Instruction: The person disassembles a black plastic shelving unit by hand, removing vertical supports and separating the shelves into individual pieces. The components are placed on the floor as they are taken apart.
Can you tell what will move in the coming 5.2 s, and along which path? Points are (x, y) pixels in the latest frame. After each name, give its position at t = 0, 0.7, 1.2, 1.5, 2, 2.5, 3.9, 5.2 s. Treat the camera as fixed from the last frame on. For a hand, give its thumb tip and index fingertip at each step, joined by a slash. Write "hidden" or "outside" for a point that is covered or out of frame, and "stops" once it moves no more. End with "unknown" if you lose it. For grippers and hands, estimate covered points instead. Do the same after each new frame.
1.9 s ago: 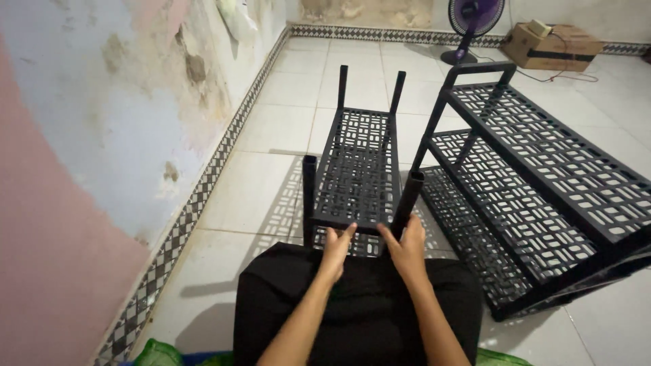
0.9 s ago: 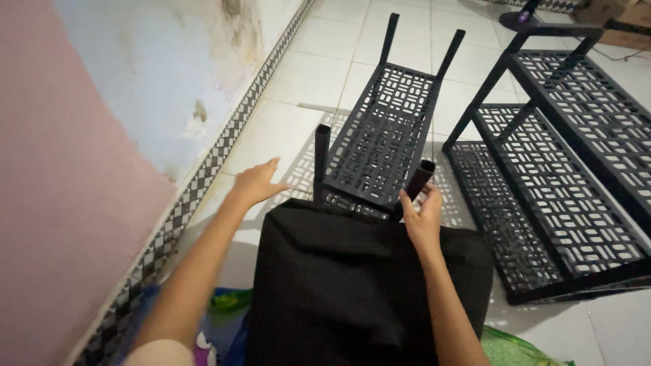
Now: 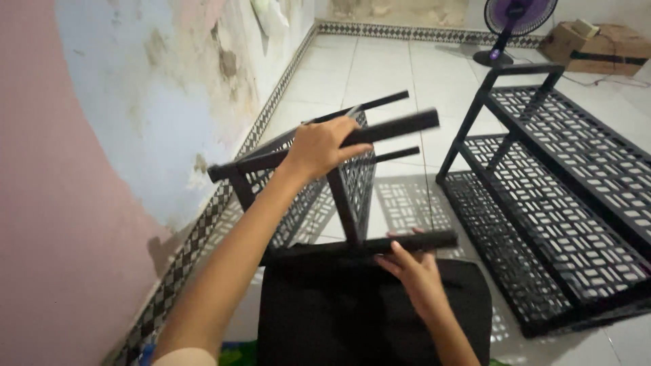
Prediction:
black two-tier plastic shelf unit: (310, 188) (337, 207) (333, 214) (336, 217) (326, 214) (319, 210) (329, 213) (315, 217)
black plastic support post: (395, 128) (422, 306) (384, 316) (374, 323) (352, 320) (358, 319) (401, 322) outside
black plastic support post: (412, 243) (341, 351) (341, 351) (341, 351) (341, 351) (341, 351) (341, 351) (357, 328)
left hand: (370, 152)/(353, 130) (399, 278)/(397, 256) (384, 260)/(364, 255) (380, 260)/(362, 262) (358, 259)/(344, 252) (357, 254)/(342, 251) (375, 254)/(363, 252) (319, 188)/(318, 190)
right hand: (400, 247)/(409, 230) (406, 316)/(412, 298) (384, 334)/(384, 277) (371, 338)/(363, 288) (352, 337)/(340, 291) (360, 334)/(344, 286) (392, 339)/(375, 291) (359, 347)/(360, 317)

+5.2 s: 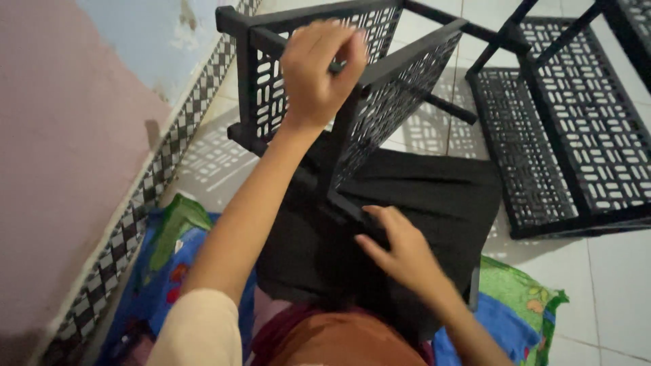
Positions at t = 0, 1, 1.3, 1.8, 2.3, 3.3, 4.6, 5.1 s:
black two-tier plastic shelf unit: (341, 91) outside outside outside outside outside (356, 94) (351, 86)
black plastic support post: (368, 224) outside outside (622, 107) (648, 126) (546, 235) hidden hidden
left hand: (356, 44)/(352, 48) (490, 104)/(462, 41) (529, 103)/outside (505, 131)/(555, 33) (515, 138)/(576, 45) (451, 101)/(481, 56) (391, 207)/(373, 168) (352, 148)/(340, 140)
right hand: (366, 241)/(372, 214) (579, 162)/(581, 136) (566, 134)/(569, 59) (553, 172)/(514, 108) (552, 195)/(518, 123) (542, 262)/(557, 251) (426, 90)/(412, 104) (455, 88)/(448, 61)

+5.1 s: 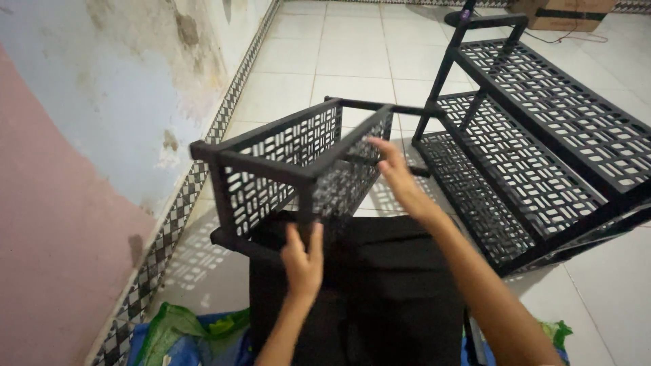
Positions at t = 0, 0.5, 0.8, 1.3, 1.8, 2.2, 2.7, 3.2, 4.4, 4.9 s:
black two-tier plastic shelf unit: (305, 178) (299, 178) (293, 185) (297, 183) (321, 199) (329, 201) (331, 203) (345, 175) (339, 177) (345, 175)
black plastic support post: (415, 111) (415, 111) (473, 137) (496, 133) hidden (587, 257) (575, 273) (477, 288) (251, 278) (251, 285)
black plastic support post: (411, 170) (441, 179) (270, 305) stops
left hand: (317, 227)/(307, 222) (235, 216)/(233, 207) (210, 243)/(208, 225) (199, 266)/(199, 270) (186, 249)/(174, 238) (246, 228)/(209, 213) (438, 179)/(410, 197) (399, 172)/(388, 182) (316, 278)/(296, 264) (314, 276)/(295, 266)
right hand: (384, 165)/(375, 146) (453, 189)/(475, 181) (505, 148)/(510, 142) (511, 128)/(508, 137) (543, 198)/(549, 183) (551, 263)/(567, 246) (526, 258)/(542, 288) (434, 281)/(443, 309) (336, 265)/(360, 235) (340, 271)/(359, 240)

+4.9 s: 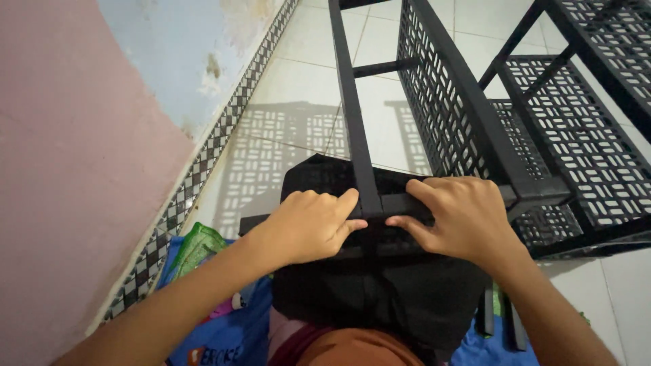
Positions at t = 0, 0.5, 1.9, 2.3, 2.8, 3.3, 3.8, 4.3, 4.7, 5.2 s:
black two-tier plastic shelf unit: (417, 122) (419, 124) (425, 121) (422, 122) (421, 132) (413, 120) (412, 124) (422, 116) (446, 112) (451, 136)
black plastic support post: (300, 219) (298, 207) (294, 199) (291, 196) (290, 190) (286, 190) (289, 199) (368, 182) (501, 151) (517, 306)
left hand: (361, 224)/(341, 210) (362, 221)/(341, 204) (349, 219)/(334, 193) (351, 221)/(336, 193) (348, 218)/(339, 186) (345, 216)/(338, 187) (341, 215)/(332, 186) (335, 138)/(377, 138) (452, 208)/(438, 152) (449, 195)/(451, 173)
right hand: (390, 224)/(416, 197) (387, 220)/(414, 192) (377, 215)/(411, 197) (381, 217)/(415, 199) (381, 216)/(415, 197) (382, 213)/(415, 191) (385, 212)/(415, 188) (416, 191)/(403, 160) (495, 176)/(480, 158) (507, 307)/(522, 314)

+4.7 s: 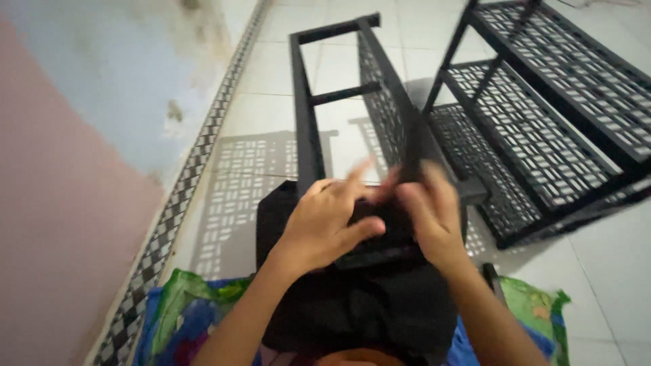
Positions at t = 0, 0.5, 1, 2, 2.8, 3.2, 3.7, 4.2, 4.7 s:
black two-tier plastic shelf unit: (361, 137) (371, 156) (359, 145) (369, 154) (393, 122) (401, 134) (403, 141) (409, 135) (407, 137)
black plastic support post: (413, 163) (497, 294) hidden hidden hidden hidden hidden hidden hidden
black plastic support post: hidden hidden hidden (286, 255) (285, 218) (295, 226) (297, 226) (310, 226) (314, 230)
left hand: (384, 222)/(367, 173) (384, 209)/(384, 188) (371, 209)/(355, 202) (333, 250)/(326, 237) (344, 211)/(334, 198) (355, 223)/(338, 221) (349, 228)/(343, 217) (364, 225)/(357, 215) (365, 226)/(357, 215)
right hand: (410, 187)/(401, 171) (488, 296)/(502, 300) (377, 238)/(383, 200) (351, 250)/(362, 221) (367, 219)/(394, 195) (350, 203)/(372, 201) (346, 200)/(362, 173) (361, 196)/(378, 167) (360, 197)/(380, 172)

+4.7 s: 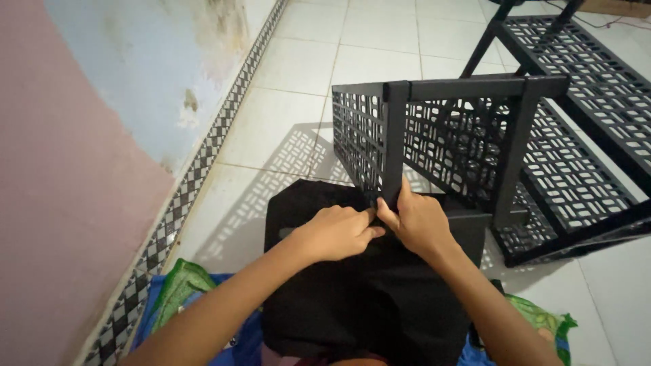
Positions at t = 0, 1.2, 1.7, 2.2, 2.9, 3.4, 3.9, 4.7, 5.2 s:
black two-tier plastic shelf unit: (432, 147) (433, 157) (433, 167) (434, 163) (430, 150) (411, 144) (409, 149) (419, 153) (428, 142)
black plastic support post: (325, 230) (321, 228) (338, 251) (480, 299) hidden hidden hidden (519, 348) (519, 348)
left hand: (378, 232)/(371, 220) (365, 240)/(359, 228) (337, 260)/(343, 253) (417, 256)/(421, 239) (383, 164)/(377, 143) (394, 143)/(397, 104) (385, 142)/(402, 106) (370, 237)/(375, 219) (370, 245)/(380, 224)
right hand: (376, 202)/(399, 179) (373, 213)/(397, 192) (374, 227)/(393, 212) (472, 314)/(475, 302) (439, 238)/(445, 226) (410, 133)/(416, 105) (409, 127)/(417, 118) (384, 239)/(398, 222) (382, 244)/(404, 225)

